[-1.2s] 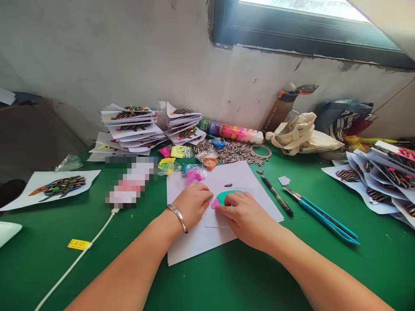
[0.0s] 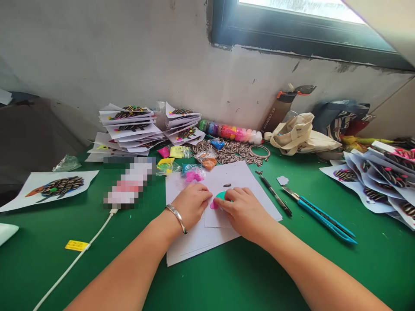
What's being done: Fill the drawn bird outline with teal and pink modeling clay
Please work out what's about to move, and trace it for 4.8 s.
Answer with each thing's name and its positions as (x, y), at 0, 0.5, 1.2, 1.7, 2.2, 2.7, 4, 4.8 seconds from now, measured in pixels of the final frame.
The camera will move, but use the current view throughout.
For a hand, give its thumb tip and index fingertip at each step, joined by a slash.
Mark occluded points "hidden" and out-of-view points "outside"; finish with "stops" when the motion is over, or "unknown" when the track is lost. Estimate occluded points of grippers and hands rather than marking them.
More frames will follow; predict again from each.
right hand: (227, 207)/(216, 205) (230, 205)/(217, 203) (228, 212)/(216, 211) (229, 210)/(217, 209) (229, 211)/(217, 208) (229, 207)/(219, 206) (228, 217)/(216, 216) (230, 212)/(218, 212)

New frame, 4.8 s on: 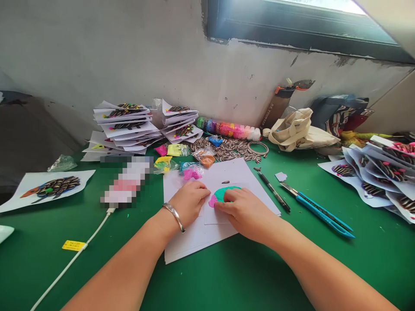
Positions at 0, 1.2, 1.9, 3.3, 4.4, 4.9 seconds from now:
left hand: (204, 195)/(213, 198) (203, 196)/(212, 197) (204, 197)/(212, 198) (200, 198)/(212, 198) (213, 203)/(222, 197) (214, 208)/(222, 201)
right hand: (228, 209)/(216, 210) (223, 209)/(212, 207) (226, 208)/(213, 207) (241, 194)/(225, 188) (255, 201)/(242, 190) (243, 215)/(235, 207)

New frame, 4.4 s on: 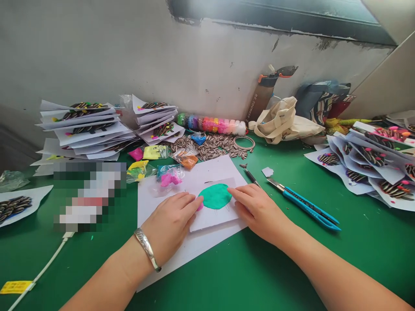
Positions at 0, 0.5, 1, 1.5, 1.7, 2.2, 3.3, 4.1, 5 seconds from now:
left hand: (193, 213)/(204, 204) (194, 218)/(204, 208) (194, 218)/(203, 208) (193, 218)/(202, 209) (193, 219)/(202, 210) (194, 220)/(204, 209) (194, 221)/(204, 209) (194, 222)/(205, 208) (193, 215)/(197, 206)
right hand: (240, 204)/(226, 193) (227, 222)/(218, 213) (228, 221)/(219, 211) (240, 198)/(231, 193) (240, 195)/(232, 187) (230, 200)/(225, 192) (237, 206)/(231, 201) (234, 203)/(228, 195) (226, 217)/(220, 200)

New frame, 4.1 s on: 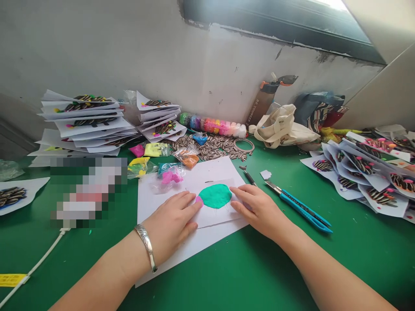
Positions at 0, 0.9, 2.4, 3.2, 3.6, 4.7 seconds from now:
small dark sunflower seed piece: (243, 168) (243, 168) (237, 158) (207, 190) (207, 196) hidden
left hand: (194, 220)/(205, 207) (193, 213)/(197, 205) (189, 203)/(193, 208) (188, 208)/(194, 209) (188, 211)/(194, 210) (190, 213)/(194, 210)
right hand: (233, 203)/(227, 194) (226, 216)/(220, 199) (241, 162)/(235, 161) (213, 193)/(205, 195) (212, 198)/(207, 202) (205, 206)/(203, 213)

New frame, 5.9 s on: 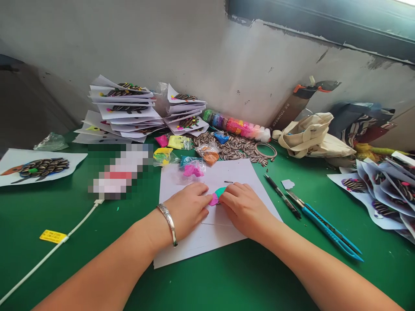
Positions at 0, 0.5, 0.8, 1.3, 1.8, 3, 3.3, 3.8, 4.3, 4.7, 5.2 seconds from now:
left hand: (207, 207)/(214, 204) (208, 207)/(214, 205) (208, 210)/(213, 206) (209, 211)/(213, 207) (210, 212)/(212, 208) (205, 211)/(205, 211) (205, 211)/(206, 211) (206, 211)/(208, 209) (206, 211)/(209, 209) (206, 211)/(211, 208) (207, 212)/(213, 205)
right hand: (227, 202)/(225, 208) (226, 200)/(225, 207) (226, 196)/(222, 203) (225, 200)/(221, 205) (225, 203)/(221, 209) (220, 202)/(211, 207) (221, 203)/(212, 208) (220, 202)/(213, 207) (220, 202)/(212, 206) (219, 202)/(214, 208) (224, 200)/(216, 205)

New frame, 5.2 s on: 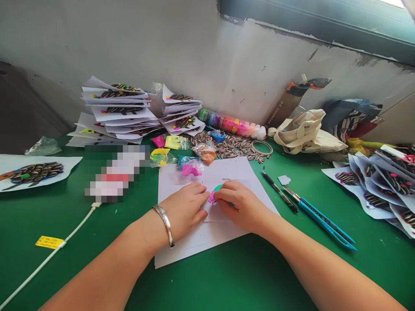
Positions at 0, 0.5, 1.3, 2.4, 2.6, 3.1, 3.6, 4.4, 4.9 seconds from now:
left hand: (206, 211)/(212, 204) (206, 212)/(212, 203) (206, 211)/(209, 202) (206, 214)/(212, 200) (208, 217)/(216, 194) (210, 224)/(213, 192) (214, 227)/(214, 192) (215, 226)/(217, 194) (216, 226)/(217, 195)
right hand: (222, 198)/(214, 203) (223, 205)/(215, 210) (227, 206)/(216, 206) (244, 213)/(224, 200) (243, 215)/(224, 201) (246, 220)/(224, 210) (245, 219)/(228, 218) stops

